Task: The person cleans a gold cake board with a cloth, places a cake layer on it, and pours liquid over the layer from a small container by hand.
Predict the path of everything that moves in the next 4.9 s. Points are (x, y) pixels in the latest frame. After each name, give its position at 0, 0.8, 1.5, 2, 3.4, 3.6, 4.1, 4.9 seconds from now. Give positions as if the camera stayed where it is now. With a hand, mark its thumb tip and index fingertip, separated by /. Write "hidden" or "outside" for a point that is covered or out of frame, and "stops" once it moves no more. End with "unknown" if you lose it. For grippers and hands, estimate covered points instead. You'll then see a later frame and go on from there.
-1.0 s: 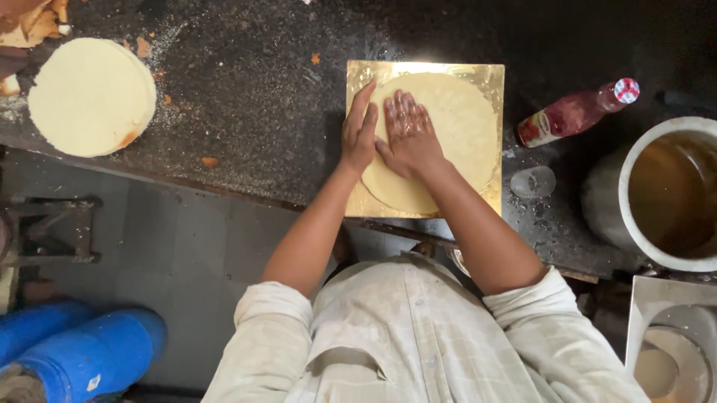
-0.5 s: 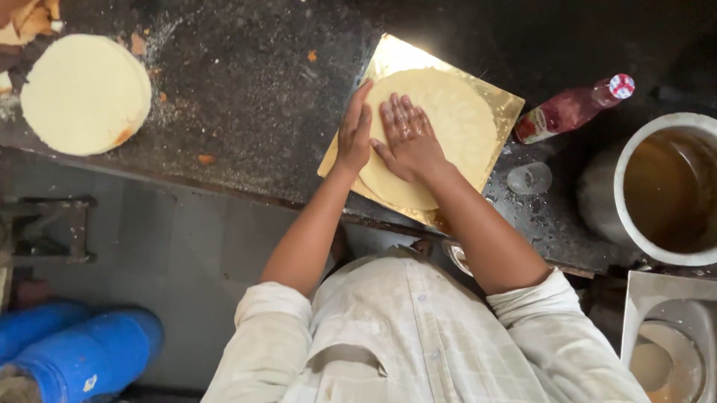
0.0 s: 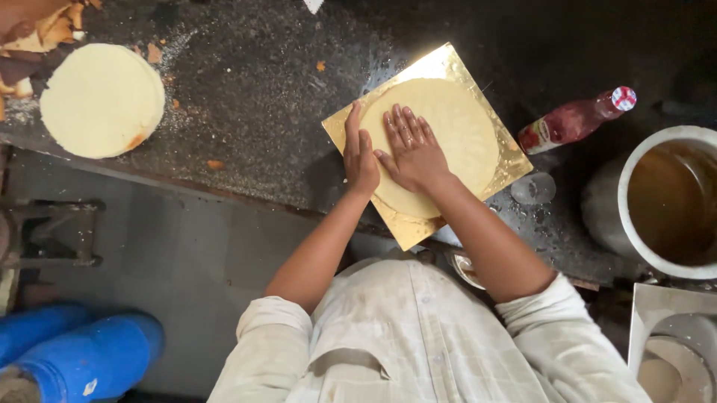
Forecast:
left hand: (363, 133)/(359, 106) (360, 90)/(367, 64) (357, 99)/(358, 77) (351, 119)/(351, 93) (372, 143)/(355, 111) (369, 142)/(353, 110) (365, 134)/(353, 104) (369, 129)/(352, 98)
right hand: (378, 152)/(389, 114) (374, 133)/(391, 97) (391, 114)/(410, 84) (449, 100)/(458, 75) (494, 129)/(504, 103) (509, 132)/(518, 107) (489, 140)/(507, 112) (502, 126)/(501, 103)

